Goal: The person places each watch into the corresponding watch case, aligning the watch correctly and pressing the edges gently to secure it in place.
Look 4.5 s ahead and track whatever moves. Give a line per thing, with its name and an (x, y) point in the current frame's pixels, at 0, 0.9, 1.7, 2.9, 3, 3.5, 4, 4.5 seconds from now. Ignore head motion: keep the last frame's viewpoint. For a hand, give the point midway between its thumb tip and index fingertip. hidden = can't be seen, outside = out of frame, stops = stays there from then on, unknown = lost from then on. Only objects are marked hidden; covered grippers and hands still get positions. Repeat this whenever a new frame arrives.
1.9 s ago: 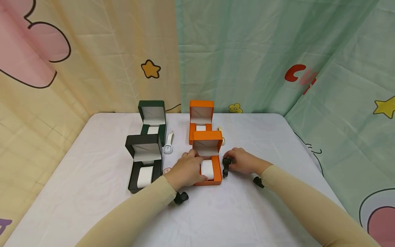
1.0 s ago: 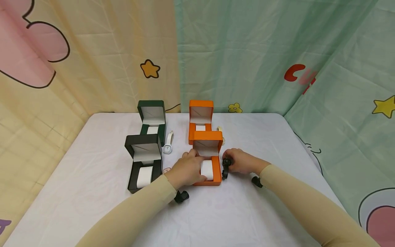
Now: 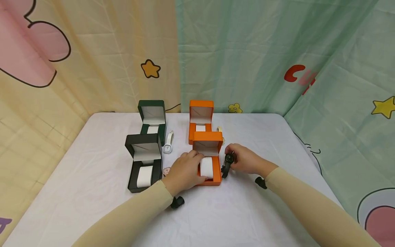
black wristwatch: (228, 162) (230, 159) (221, 156) (219, 152) (218, 152) (212, 149) (211, 147) (211, 145)
white watch cushion: (206, 167) (205, 164) (208, 159) (206, 157) (206, 157) (206, 154) (205, 152) (204, 149)
left hand: (204, 169) (203, 164) (206, 159) (204, 157) (204, 157) (203, 155) (203, 153) (202, 150)
right hand: (228, 162) (228, 158) (220, 156) (216, 152) (215, 151) (211, 148) (209, 149) (207, 149)

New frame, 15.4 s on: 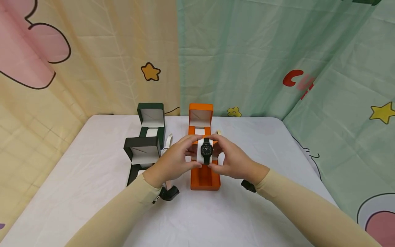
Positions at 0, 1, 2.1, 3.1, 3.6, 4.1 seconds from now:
black wristwatch: (207, 151) (206, 151) (208, 165) (207, 170) stops
white watch cushion: (205, 151) (204, 152) (206, 166) (206, 172) stops
left hand: (202, 152) (202, 154) (202, 166) (203, 172) stops
right hand: (206, 153) (204, 154) (209, 167) (208, 173) stops

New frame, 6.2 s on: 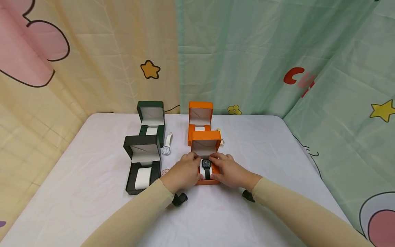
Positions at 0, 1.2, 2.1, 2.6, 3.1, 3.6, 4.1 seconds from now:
left hand: (201, 168) (196, 131) (197, 138) (198, 141) (199, 144) (200, 147) (201, 153)
right hand: (208, 168) (214, 131) (212, 136) (213, 139) (213, 143) (212, 147) (213, 152)

